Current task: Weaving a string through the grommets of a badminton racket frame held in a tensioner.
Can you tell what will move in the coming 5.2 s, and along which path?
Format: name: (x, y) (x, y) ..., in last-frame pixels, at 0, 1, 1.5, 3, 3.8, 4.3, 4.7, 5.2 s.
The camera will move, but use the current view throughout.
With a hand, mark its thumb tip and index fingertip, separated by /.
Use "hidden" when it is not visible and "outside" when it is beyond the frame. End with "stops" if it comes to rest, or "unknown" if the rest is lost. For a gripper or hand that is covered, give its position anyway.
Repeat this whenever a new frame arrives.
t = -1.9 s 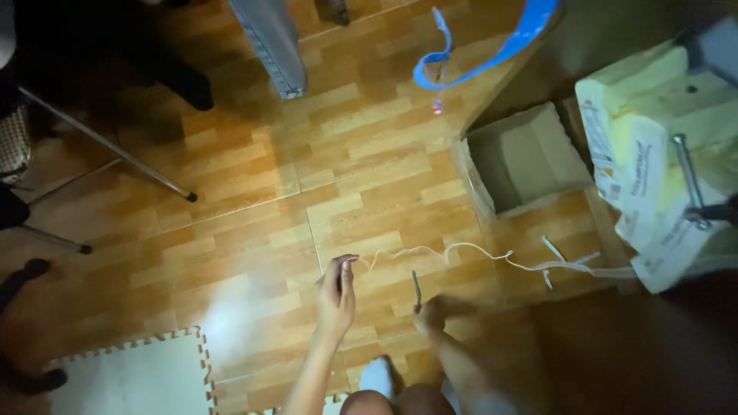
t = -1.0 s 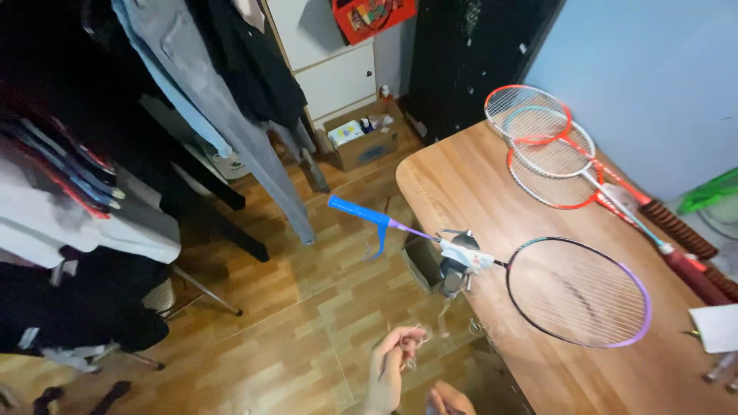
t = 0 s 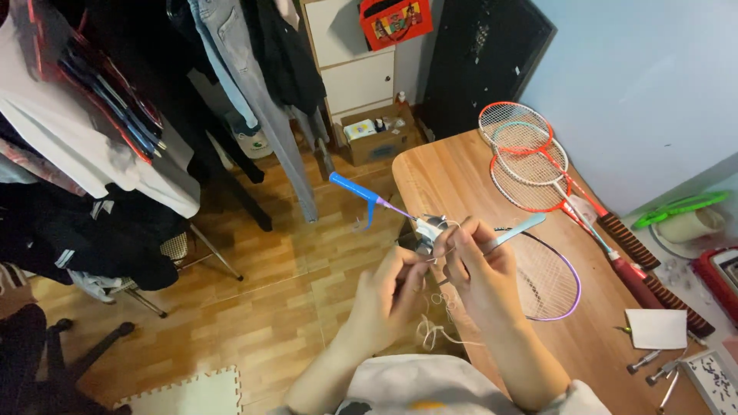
white racket string: (436, 302) (396, 251) (397, 263) (388, 271) (475, 320) (485, 300) (493, 286) (501, 294)
metal tweezers: (498, 240) (713, 254) (681, 251) (681, 260) (677, 250) (669, 251) (661, 251) (648, 236)
left hand: (423, 271)/(422, 269) (281, 262)/(283, 264) (209, 295)/(211, 295) (306, 274)/(308, 270) (384, 300)/(466, 266) (520, 330)/(500, 268) (527, 309)/(495, 279) (509, 331)/(515, 317)
right hand: (466, 235)/(458, 247) (704, 238)/(703, 234) (663, 232)/(662, 226) (664, 251)/(706, 185) (702, 223)/(653, 236) (678, 222)/(630, 239) (644, 232)/(602, 242) (659, 201)/(632, 224)

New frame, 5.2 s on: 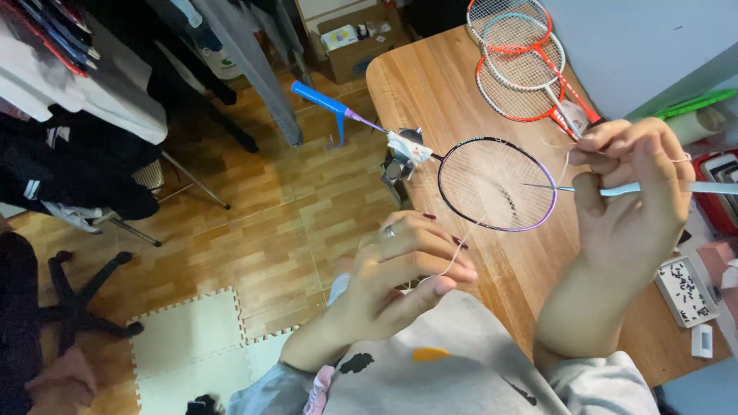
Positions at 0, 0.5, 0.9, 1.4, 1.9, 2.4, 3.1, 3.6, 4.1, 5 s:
white racket string: (459, 248) (459, 256) (478, 262) (432, 271) (438, 264) (458, 269) (462, 234) (476, 223) (476, 227) (491, 267)
metal tweezers: (634, 188) (560, 211) (552, 243) (535, 310) (528, 312) (521, 311) (528, 309) (552, 331) (576, 353) (521, 359)
left hand: (455, 289)/(464, 274) (434, 288)/(471, 276) (458, 306)/(480, 284) (449, 298)/(443, 286) (457, 303)/(450, 287) (454, 303)/(444, 291) (463, 301)/(458, 267) (465, 279)/(462, 256) (453, 286)/(460, 252) (459, 311)/(471, 283)
right hand: (655, 147)/(620, 174) (542, 204)/(514, 207) (511, 275)/(536, 262) (458, 288)/(480, 280) (463, 304)/(485, 292) (466, 319)/(478, 309) (462, 276)/(485, 267) (646, 373)/(543, 271) (586, 378)/(597, 355) (582, 384)/(550, 370)

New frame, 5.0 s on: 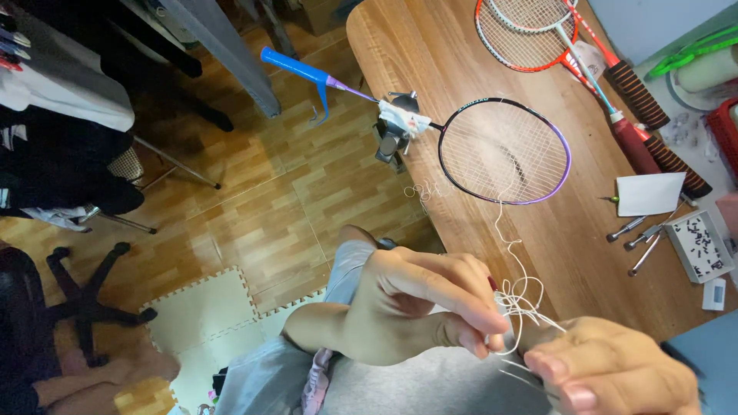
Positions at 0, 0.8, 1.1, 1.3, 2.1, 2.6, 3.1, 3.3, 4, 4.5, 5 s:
white racket string: (517, 302) (515, 294) (520, 290) (522, 297) (520, 285) (531, 284) (516, 307) (524, 303) (509, 289) (498, 280) (492, 284)
metal tweezers: (548, 384) (561, 387) (562, 386) (562, 390) (572, 387) (584, 385) (578, 397) (553, 398) (582, 392) (576, 386) (575, 392)
left hand: (481, 353)/(494, 326) (478, 379)/(493, 338) (482, 391)/(493, 352) (500, 396)/(501, 364) (506, 388)/(498, 352) (505, 386)/(504, 361) (504, 383)/(501, 364) (503, 385)/(502, 369) (514, 376)/(497, 338) (505, 387)/(487, 344) (504, 381)/(485, 347)
right hand: outside/(582, 399) (600, 402)/(588, 382) (600, 395)/(555, 372) (608, 400)/(583, 380) (599, 403)/(614, 390) (610, 395)/(627, 377) (618, 399)/(646, 388) (601, 406)/(568, 386) outside/(622, 398) (602, 380)/(601, 373) (605, 397)/(611, 383)

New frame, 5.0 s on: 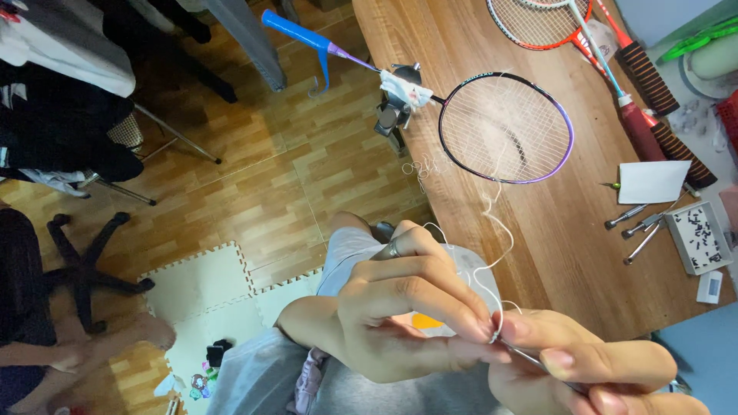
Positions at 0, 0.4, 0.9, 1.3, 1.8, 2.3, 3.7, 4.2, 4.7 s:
white racket string: (487, 267) (476, 263) (496, 266) (380, 211) (195, 113) (236, 116) (381, 220) (419, 211) (424, 218)
metal tweezers: (565, 380) (556, 385) (631, 394) (639, 196) hidden hidden (594, 229) stops
left hand: (491, 362)/(472, 326) (492, 355)/(474, 327) (496, 349)/(479, 319) (340, 216)/(334, 214) (87, 156)/(95, 167) (23, 154)/(23, 155) (356, 248)/(356, 243) (416, 193)/(416, 182) (406, 223)/(408, 228)
right hand: (595, 386)/(602, 373) (595, 378)/(591, 366) (603, 359)/(591, 351) (603, 211)/(617, 214) (555, 238)/(579, 244) (514, 77)/(512, 79) (449, 180)/(441, 180) (449, 187)/(439, 187) (440, 204)/(447, 204)

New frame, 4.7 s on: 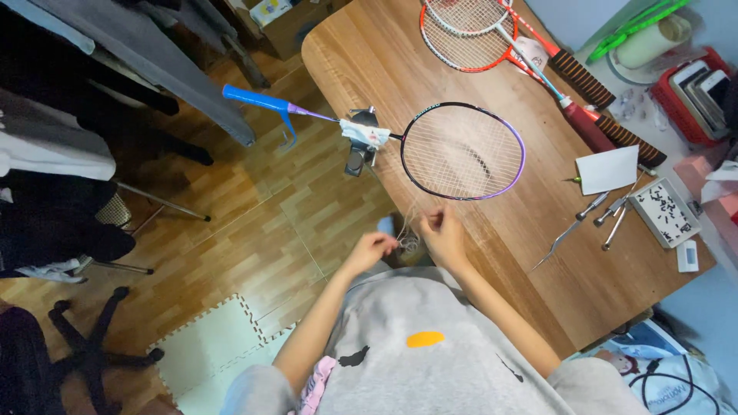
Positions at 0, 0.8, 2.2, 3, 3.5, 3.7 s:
white racket string: (408, 234) (367, 234) hidden (448, 160) (444, 177) (443, 177)
left hand: (392, 242)/(395, 246) (282, 305)/(275, 297) (301, 270)/(307, 265) (426, 194)/(424, 190) (425, 209)/(425, 211) (424, 209)/(423, 205)
right hand: (420, 219)/(427, 217) (362, 257)/(356, 256) (396, 205)/(389, 195) (460, 113)/(463, 108) (461, 113)/(465, 114) (464, 115)/(467, 114)

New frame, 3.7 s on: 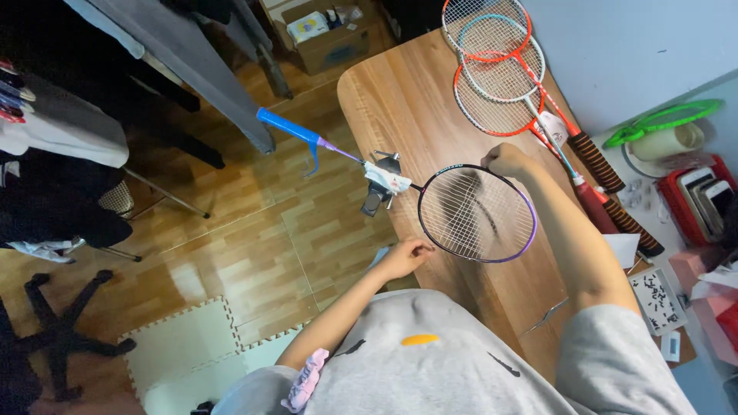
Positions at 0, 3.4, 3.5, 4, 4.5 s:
white racket string: (454, 225) (508, 161) (524, 136) (559, 83) (568, 99)
left hand: (432, 255)/(431, 251) (562, 57)/(566, 60) (593, 29)/(601, 32) (500, 145)/(492, 113) (492, 145)/(494, 143)
right hand: (483, 167)/(486, 165) (483, 182)/(501, 158) (475, 166)/(489, 147) unknown

